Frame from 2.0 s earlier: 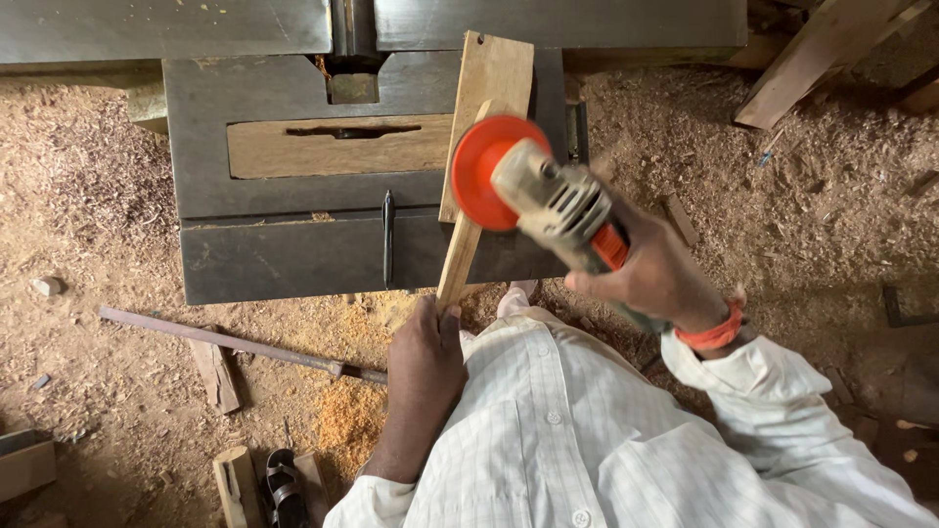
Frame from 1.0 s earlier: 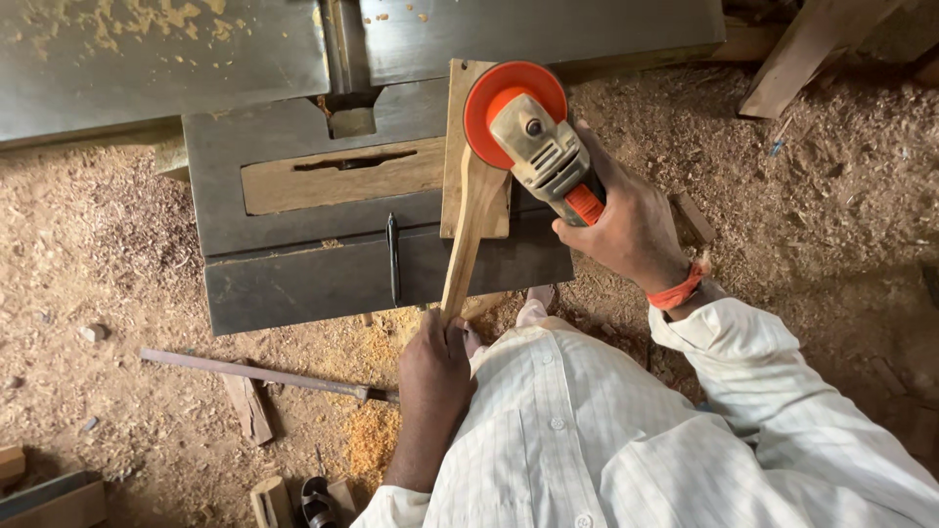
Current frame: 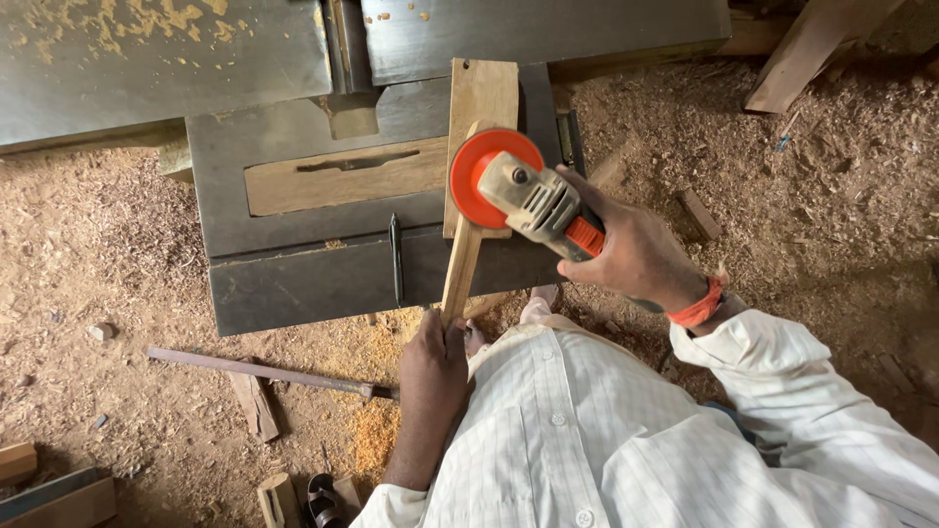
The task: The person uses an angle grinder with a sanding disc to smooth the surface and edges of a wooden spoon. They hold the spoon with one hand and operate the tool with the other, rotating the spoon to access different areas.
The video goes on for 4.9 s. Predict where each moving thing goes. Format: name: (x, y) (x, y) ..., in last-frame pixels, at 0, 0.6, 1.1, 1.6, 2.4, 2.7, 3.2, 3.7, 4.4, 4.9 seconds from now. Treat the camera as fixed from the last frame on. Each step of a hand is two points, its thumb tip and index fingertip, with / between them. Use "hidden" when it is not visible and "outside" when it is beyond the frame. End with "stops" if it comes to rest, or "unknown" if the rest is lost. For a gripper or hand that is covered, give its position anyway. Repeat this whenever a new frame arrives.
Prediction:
angle grinder with orange sanding disc: (553, 216) (572, 205) (536, 252) (565, 179) (532, 259) (547, 210) (575, 193) (556, 285) (585, 194) (558, 266)
left hand: (457, 321)/(450, 333) (458, 322)/(449, 334) (456, 323)/(447, 330) (454, 323)/(444, 330) (459, 322)/(447, 343) (458, 323)/(449, 344) (453, 324)/(454, 345) (455, 323)/(478, 339) stops
right hand: (561, 271)/(565, 164) (570, 267)/(577, 160) (548, 310)/(546, 199) (565, 235)/(596, 128) (548, 315)/(538, 204) (560, 266)/(563, 158) (573, 255)/(584, 146) (575, 344)/(558, 232) (583, 250)/(609, 145) (575, 328)/(567, 218)

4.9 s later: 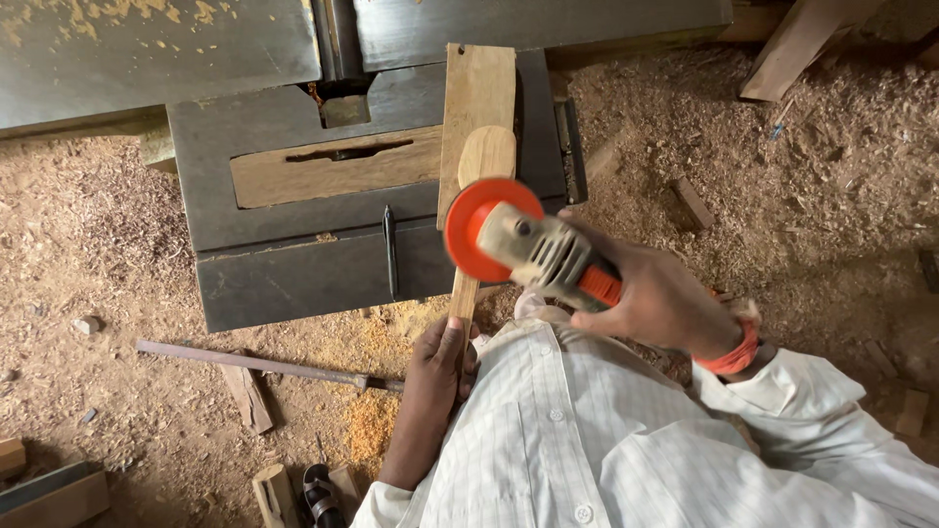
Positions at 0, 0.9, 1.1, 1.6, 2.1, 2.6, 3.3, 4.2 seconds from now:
angle grinder with orange sanding disc: (559, 261) (638, 185) (643, 211) (657, 238) (716, 244) (704, 281) (690, 244) (615, 178)
wooden spoon: (472, 242) (477, 239) (477, 236) (479, 232) (489, 210) (505, 215) (512, 196) (516, 185)
left hand: (453, 318)/(475, 335) (453, 323)/(471, 338) (455, 322)/(471, 337) (461, 318)/(475, 338) (476, 291)/(486, 305) (519, 293)/(534, 301) (512, 267)/(528, 276) (519, 259)/(538, 271)
right hand: (576, 325)/(569, 211) (620, 236)/(638, 153) (623, 265)/(634, 195) (644, 281)/(651, 205) (718, 286)/(684, 229) (722, 313)/(673, 270) (715, 260)/(655, 230) (634, 178)/(596, 175)

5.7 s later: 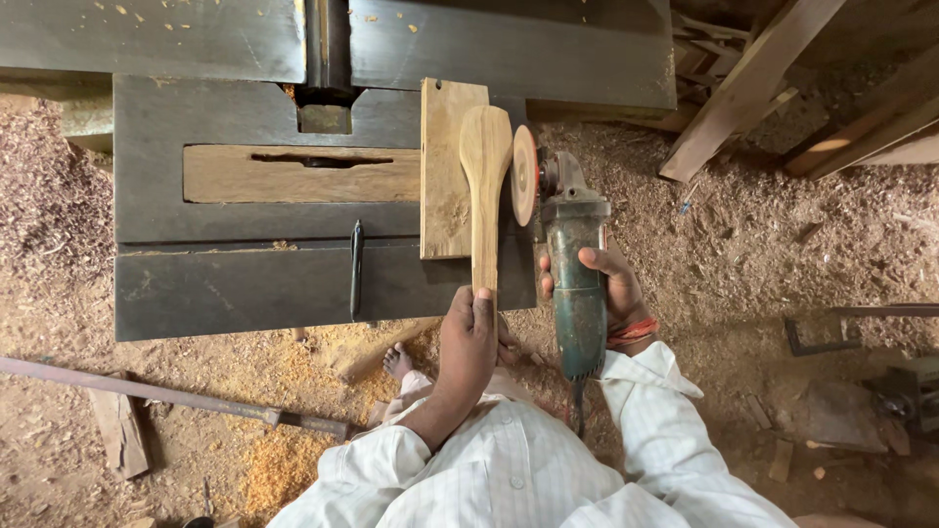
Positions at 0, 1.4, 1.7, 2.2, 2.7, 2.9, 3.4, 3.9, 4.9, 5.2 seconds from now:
angle grinder with orange sanding disc: (574, 249) (624, 291) (629, 287) (611, 271) (587, 247) (576, 239) (573, 270) (569, 248) (581, 278) (574, 250)
wooden spoon: (484, 220) (472, 213) (472, 226) (473, 248) (485, 251) (487, 253) (486, 253) (490, 262) stops
left hand: (485, 290)/(496, 307) (450, 304)/(466, 301) (467, 314)/(443, 289) (478, 320)/(476, 320) (499, 337)/(498, 335) (502, 339)/(500, 335) stops
right hand: (587, 253)/(557, 238) (638, 307)/(599, 277) (646, 302)/(605, 276) (628, 280)/(586, 260) (605, 252)/(562, 239) (595, 240)/(555, 232) (592, 275)/(548, 263) (585, 247)/(547, 240) (600, 282)/(556, 267) (591, 247)/(551, 240)

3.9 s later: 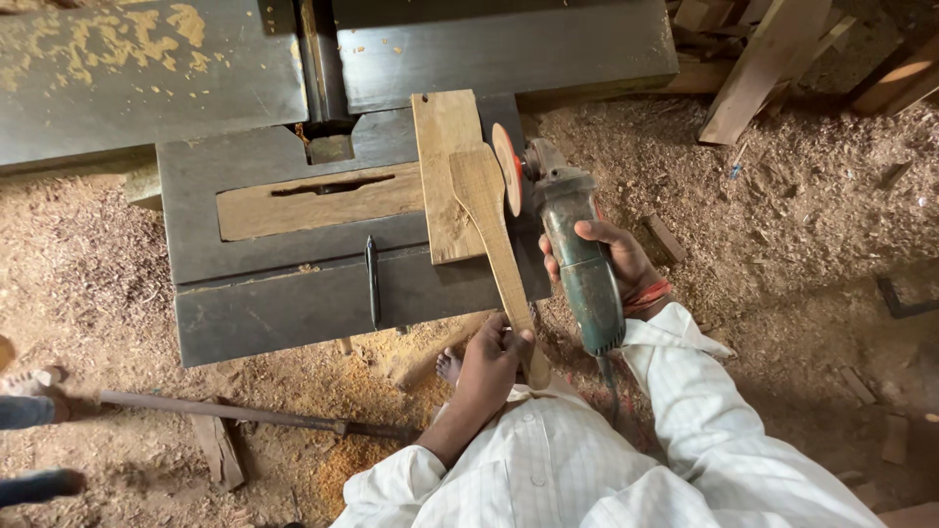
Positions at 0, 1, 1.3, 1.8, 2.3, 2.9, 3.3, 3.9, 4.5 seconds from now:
angle grinder with orange sanding disc: (569, 229) (585, 258) (574, 231) (634, 283) (705, 279) (675, 268) (658, 262) (702, 290) (756, 319)
wooden spoon: (499, 254) (493, 253) (494, 255) (456, 243) (400, 230) (412, 260) (447, 252) (486, 225) (508, 204)
left hand: (529, 331)/(531, 324) (517, 333)/(520, 325) (522, 333)/(524, 324) (441, 336)/(431, 317) (322, 293)/(310, 291) (375, 325)/(344, 301) (424, 337)/(406, 312) (464, 264)/(442, 224) (444, 250)/(424, 185)
right hand: (583, 226)/(549, 224) (601, 260)/(562, 250) (587, 225)/(552, 224) (643, 292)/(615, 259) (704, 294)/(680, 260) (670, 280)/(653, 244) (656, 280)/(641, 242) (697, 304)/(683, 265) (749, 333)/(737, 294)

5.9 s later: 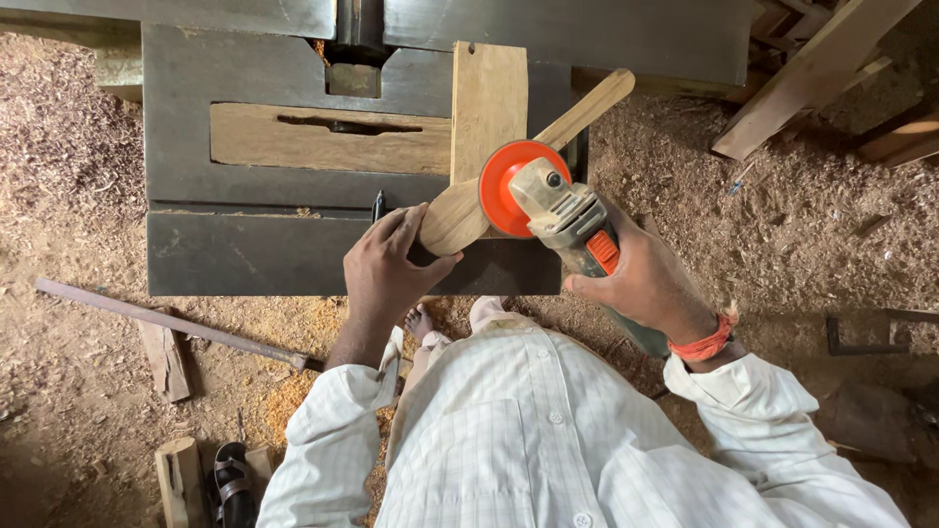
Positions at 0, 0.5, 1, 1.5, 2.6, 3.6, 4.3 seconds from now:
angle grinder with orange sanding disc: (575, 232) (608, 194) (552, 226) (569, 215) (569, 221) (535, 218) (591, 158)
right hand: (567, 283)/(586, 188) (593, 246)/(614, 170) (551, 283)/(558, 190) (566, 271)/(577, 175) (567, 274)/(585, 177) (537, 277)/(545, 174) (575, 210)/(610, 105)

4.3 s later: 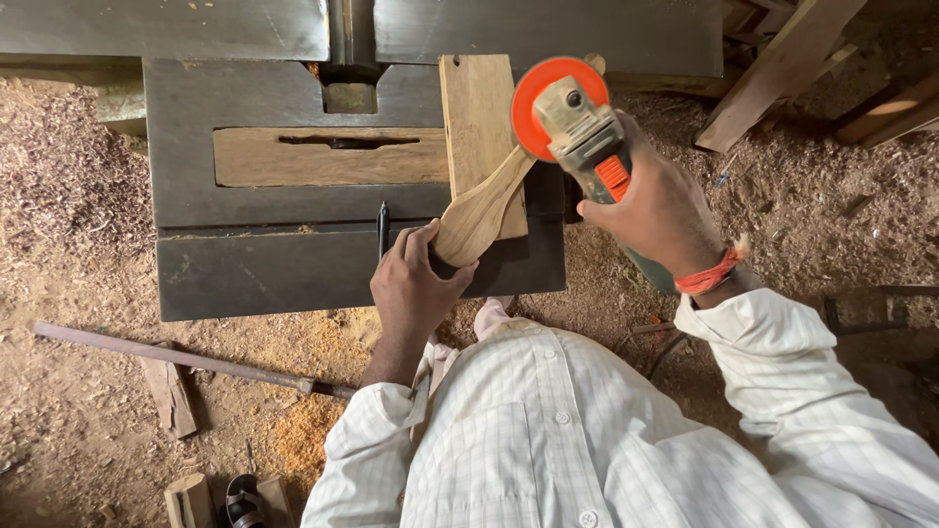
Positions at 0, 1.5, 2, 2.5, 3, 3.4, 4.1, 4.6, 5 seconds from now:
angle grinder with orange sanding disc: (593, 158) (597, 186) (557, 210) (585, 173) (609, 215) (613, 227) (588, 212) (611, 196) (572, 240)
wooden spoon: (518, 164) (502, 156) (501, 158) (498, 158) (504, 161) (508, 161) (512, 166) (514, 171) (516, 173)
left hand: (471, 264)/(435, 224) (451, 258)/(432, 230) (447, 259)/(435, 232) (449, 258)/(430, 226) (468, 266)/(432, 216) (452, 265)/(440, 226) (442, 265)/(443, 227) stops
right hand: (582, 208)/(607, 109) (586, 244)/(583, 170) (558, 269)/(546, 193) (574, 229)/(591, 142) (597, 268)/(599, 193) (611, 289)/(599, 208) (592, 265)/(594, 172) (603, 249)/(603, 179) (583, 296)/(572, 200)

